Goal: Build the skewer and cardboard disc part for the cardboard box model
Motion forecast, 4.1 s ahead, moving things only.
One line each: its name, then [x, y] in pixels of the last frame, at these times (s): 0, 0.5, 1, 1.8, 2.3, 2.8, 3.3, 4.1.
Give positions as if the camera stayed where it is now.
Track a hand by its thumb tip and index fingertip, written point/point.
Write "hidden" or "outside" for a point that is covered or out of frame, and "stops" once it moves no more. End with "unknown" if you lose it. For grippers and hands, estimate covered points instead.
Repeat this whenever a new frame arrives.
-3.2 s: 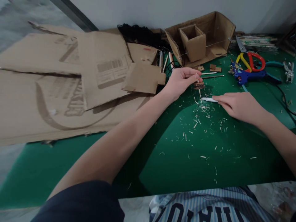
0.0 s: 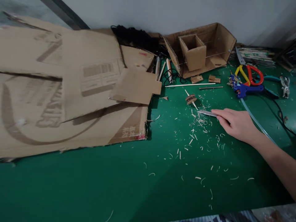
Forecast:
craft knife with black handle: [213, 115] [214, 114] [214, 112] [221, 110] [222, 108] [220, 108] [214, 112] [213, 110]
right hand: [218, 116]/[210, 112] [219, 116]/[211, 112] [220, 114]/[212, 109] [222, 113]/[216, 108] [222, 111]/[216, 107] [222, 110]/[216, 108] [221, 113]/[212, 110] [218, 112]/[213, 109]

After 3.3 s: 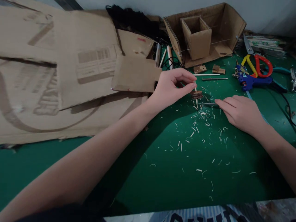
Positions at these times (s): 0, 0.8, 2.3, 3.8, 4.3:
left hand: [196, 85]/[195, 81] [197, 85]/[192, 82] [199, 83]/[191, 82] stops

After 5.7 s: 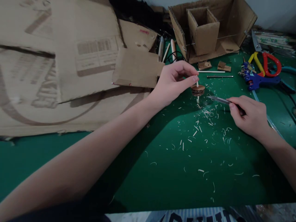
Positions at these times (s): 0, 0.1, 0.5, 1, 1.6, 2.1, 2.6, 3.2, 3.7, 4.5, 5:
skewer with cardboard discs: [198, 91] [197, 90] [200, 89] [201, 87] [201, 85] [201, 80] [191, 80] stops
craft knife with black handle: [227, 102] [226, 102] [232, 101] [239, 93] [231, 94] [246, 87] [271, 98] hidden hidden outside outside
cardboard box model with inner compartment: [211, 28] [211, 28] [211, 28] [211, 28] [211, 28] [211, 28] [211, 28] [216, 29] outside hidden hidden
left hand: [202, 77]/[195, 78] [201, 77]/[196, 79] [199, 76]/[195, 78] [197, 73]/[191, 76] [199, 76]/[193, 78] [193, 76]/[189, 80] [181, 72]/[176, 53] [208, 55]/outside [205, 15]/outside unknown
right hand: [232, 104]/[225, 104] [231, 104]/[224, 104] [233, 102]/[226, 100] [238, 97]/[232, 91] [235, 105]/[224, 88] [252, 98]/[242, 86] [274, 93]/[275, 88] [267, 89]/[263, 76] [265, 90]/[264, 71] [215, 70]/[238, 7] [216, 65]/outside

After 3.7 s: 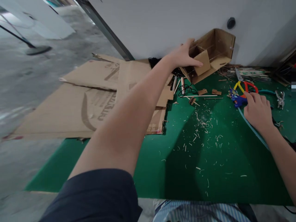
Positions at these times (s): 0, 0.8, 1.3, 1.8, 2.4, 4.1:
cardboard box model with inner compartment: [208, 55] [213, 19] [193, 29] [192, 45] [181, 48] [230, 35]
black cord: [189, 90] [189, 90] [189, 90] [189, 90] [189, 90] [212, 87]
left hand: [199, 66]/[196, 38] [184, 8]/outside [198, 57]/[186, 45] [216, 80]/[213, 76] [219, 76]/[205, 58] [196, 94]/[193, 90]
right hand: [248, 106]/[244, 92] [198, 98]/[209, 70] [202, 94]/[223, 52] [229, 86]/[246, 14] [229, 81]/[240, 41] [282, 45]/[293, 51]

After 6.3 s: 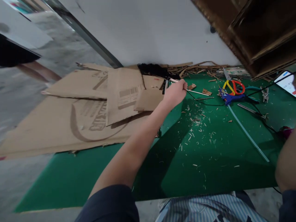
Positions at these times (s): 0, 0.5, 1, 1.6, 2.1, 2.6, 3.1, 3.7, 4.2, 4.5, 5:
cardboard box model with inner compartment: hidden [187, 90] [186, 102] [188, 100] [186, 101] [186, 99] [186, 101] [190, 104] stops
black cord: [217, 104] [217, 104] [217, 104] [217, 104] [217, 104] [217, 104] [217, 104] [217, 104] [217, 104] [217, 104] [226, 117]
left hand: [184, 87]/[186, 90] [206, 127]/[203, 123] [211, 164]/[220, 142] [196, 107]/[193, 85] [195, 108]/[203, 95] [192, 104]/[203, 89] [194, 105]/[202, 93] [182, 107]/[185, 93] [176, 109]/[184, 87] [184, 109]/[192, 86] [183, 108]/[191, 87]

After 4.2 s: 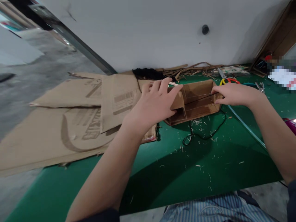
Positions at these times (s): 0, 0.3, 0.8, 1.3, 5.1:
black cord: [208, 138] [208, 138] [225, 114] [241, 78] [228, 88]
left hand: [173, 108]/[181, 86] [181, 108]/[188, 85] [181, 107]/[188, 86] [182, 108]/[187, 85] [200, 112]/[177, 116]
right hand: [215, 102]/[213, 98] [216, 102]/[211, 94] [239, 86]/[229, 82] outside/[277, 26] [259, 53]/[249, 54]

